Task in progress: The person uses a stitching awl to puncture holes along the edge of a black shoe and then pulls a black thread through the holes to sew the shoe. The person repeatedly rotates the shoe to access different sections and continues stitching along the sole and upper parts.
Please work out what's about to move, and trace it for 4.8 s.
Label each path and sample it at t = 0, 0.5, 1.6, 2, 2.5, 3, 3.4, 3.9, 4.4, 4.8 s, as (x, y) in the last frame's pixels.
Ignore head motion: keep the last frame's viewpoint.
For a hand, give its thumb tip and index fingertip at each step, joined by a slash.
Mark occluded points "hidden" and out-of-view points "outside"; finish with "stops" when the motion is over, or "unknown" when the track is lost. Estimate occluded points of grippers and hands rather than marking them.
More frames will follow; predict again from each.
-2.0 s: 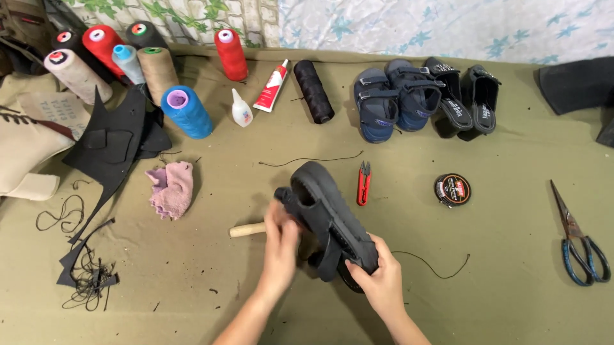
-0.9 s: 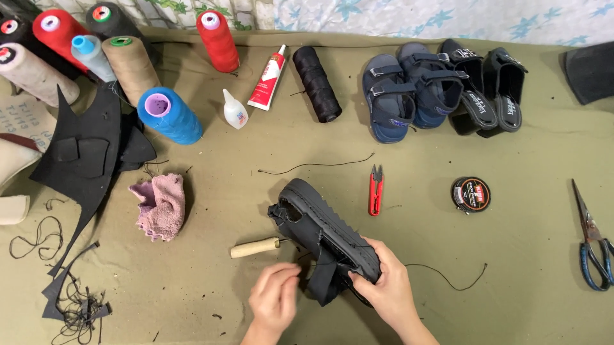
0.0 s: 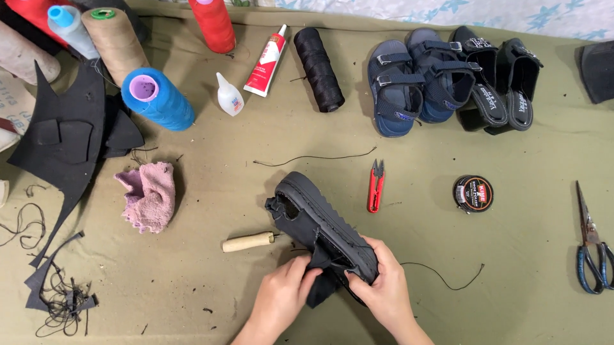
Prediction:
long black stitching thread: (445, 282) (445, 282) (445, 282) (426, 269) (388, 265) (387, 263) (388, 263) (446, 270) (430, 242) (430, 242)
left hand: (316, 272)/(309, 264) (342, 315)/(336, 319) (327, 291)/(314, 299) (331, 283)/(316, 295) (331, 278)/(319, 290) stops
right hand: (350, 274)/(354, 239) (350, 273)/(354, 239) (341, 282)/(350, 244) (370, 317)/(362, 324) (346, 316)/(354, 323) (386, 300)/(376, 312) (401, 294)/(389, 308) (583, 276)/(573, 285) (332, 296)/(366, 235) (334, 285)/(348, 241)

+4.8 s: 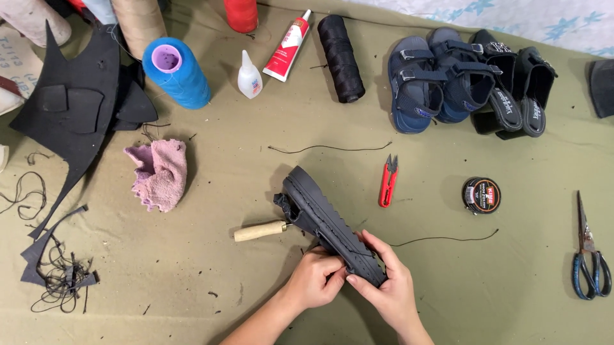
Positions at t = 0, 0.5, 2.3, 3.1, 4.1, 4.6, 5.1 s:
black cross-strap sandal: (329, 225) (330, 225) (361, 215) (358, 221) (342, 223) (353, 225) (356, 228)
long black stitching thread: (445, 239) (445, 239) hidden (458, 241) (458, 241) (456, 242) (467, 269)
right hand: (348, 277)/(364, 233) (350, 275)/(359, 237) (455, 266)/(444, 261) (395, 232)/(387, 221) (392, 234)/(386, 238) (402, 229)/(405, 242) (551, 304)/(557, 320)

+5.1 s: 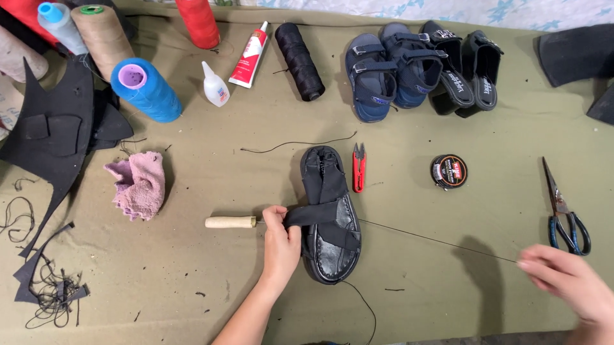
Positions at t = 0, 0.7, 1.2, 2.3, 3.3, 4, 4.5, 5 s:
long black stitching thread: (441, 241) (448, 254) (448, 254) (448, 254) (448, 254) (448, 254) (448, 254) (371, 288)
left hand: (288, 229)/(284, 214) (289, 228)/(286, 212) (289, 229)/(289, 213) (310, 236)/(311, 216) (309, 234)/(310, 217) (310, 229)/(310, 212) (308, 226)/(310, 211) (308, 255)/(294, 227)
right hand: (521, 263)/(528, 277) (586, 299)/(585, 317) (361, 261)/(371, 237) (359, 258)/(371, 232) (352, 265)/(365, 252) (359, 259)/(365, 249) (368, 252)/(365, 256) (376, 289)/(373, 292)

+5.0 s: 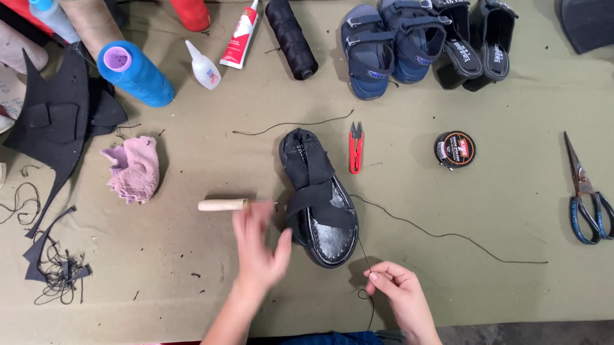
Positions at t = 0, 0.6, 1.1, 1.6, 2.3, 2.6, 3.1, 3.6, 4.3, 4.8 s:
black cross-strap sandal: (319, 197) (319, 197) (319, 197) (319, 197) (319, 197) (319, 197) (319, 197) (319, 197) (314, 205) (287, 199)
wooden-handled stitching awl: (228, 204) (228, 204) (228, 204) (228, 204) (228, 204) (228, 204) (228, 204) (246, 206) (225, 195) (220, 195)
long black stitching thread: (367, 273) (369, 269) (320, 258) (321, 256) (323, 275) (317, 260) (360, 277) (444, 241) stops
left hand: (294, 237)/(280, 209) (326, 292)/(333, 301) (280, 233)/(287, 235) (281, 227)/(287, 227) (265, 300)/(257, 311) (251, 258)/(258, 259) (268, 223)/(273, 214) (242, 215)/(236, 195) (223, 209)/(226, 208) (217, 208)/(221, 210)
right hand: (372, 274)/(368, 278) (377, 268)/(377, 272) (345, 275)/(348, 282) (350, 275)/(353, 280) (374, 249)/(365, 238) (359, 259)/(355, 257) (362, 274)/(366, 280) (396, 219)/(391, 226) (333, 236)/(355, 221) (324, 234)/(330, 195)

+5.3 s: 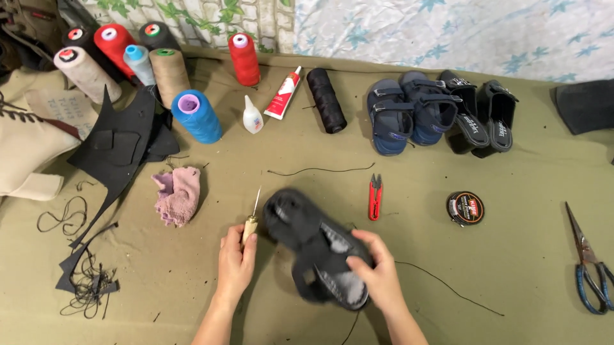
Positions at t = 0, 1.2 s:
wooden-handled stitching awl: (251, 224) (322, 277)
left hand: (252, 237)/(249, 234) (309, 290)/(314, 267)
right hand: (349, 258)/(353, 235) (348, 280)/(340, 275)

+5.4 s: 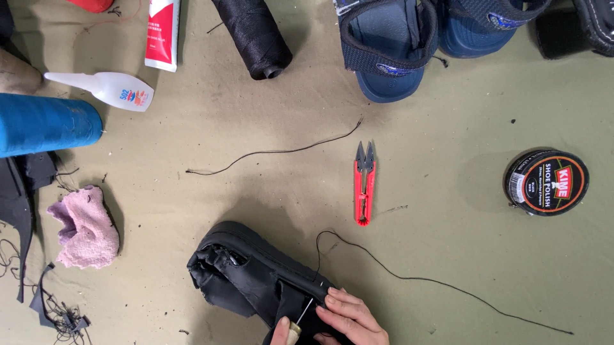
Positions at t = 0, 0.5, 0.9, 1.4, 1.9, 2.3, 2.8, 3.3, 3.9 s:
black cross-strap sandal: (264, 286) (263, 287) (268, 289) (263, 304) (256, 302) (250, 322) (258, 320) stops
wooden-handled stitching awl: hidden hidden hidden (293, 319) (268, 327) outside outside stops
long black stitching thread: (422, 279) (422, 279) (422, 279) (422, 279) (422, 279) (422, 279) (422, 279) outside (475, 341)
right hand: (314, 328)/(318, 309) (313, 329)/(319, 309) (315, 331)/(320, 310) outside/(343, 316) outside/(303, 308) outside/(299, 337) (275, 344)/(247, 314) outside/(290, 320) (294, 337)/(292, 344)

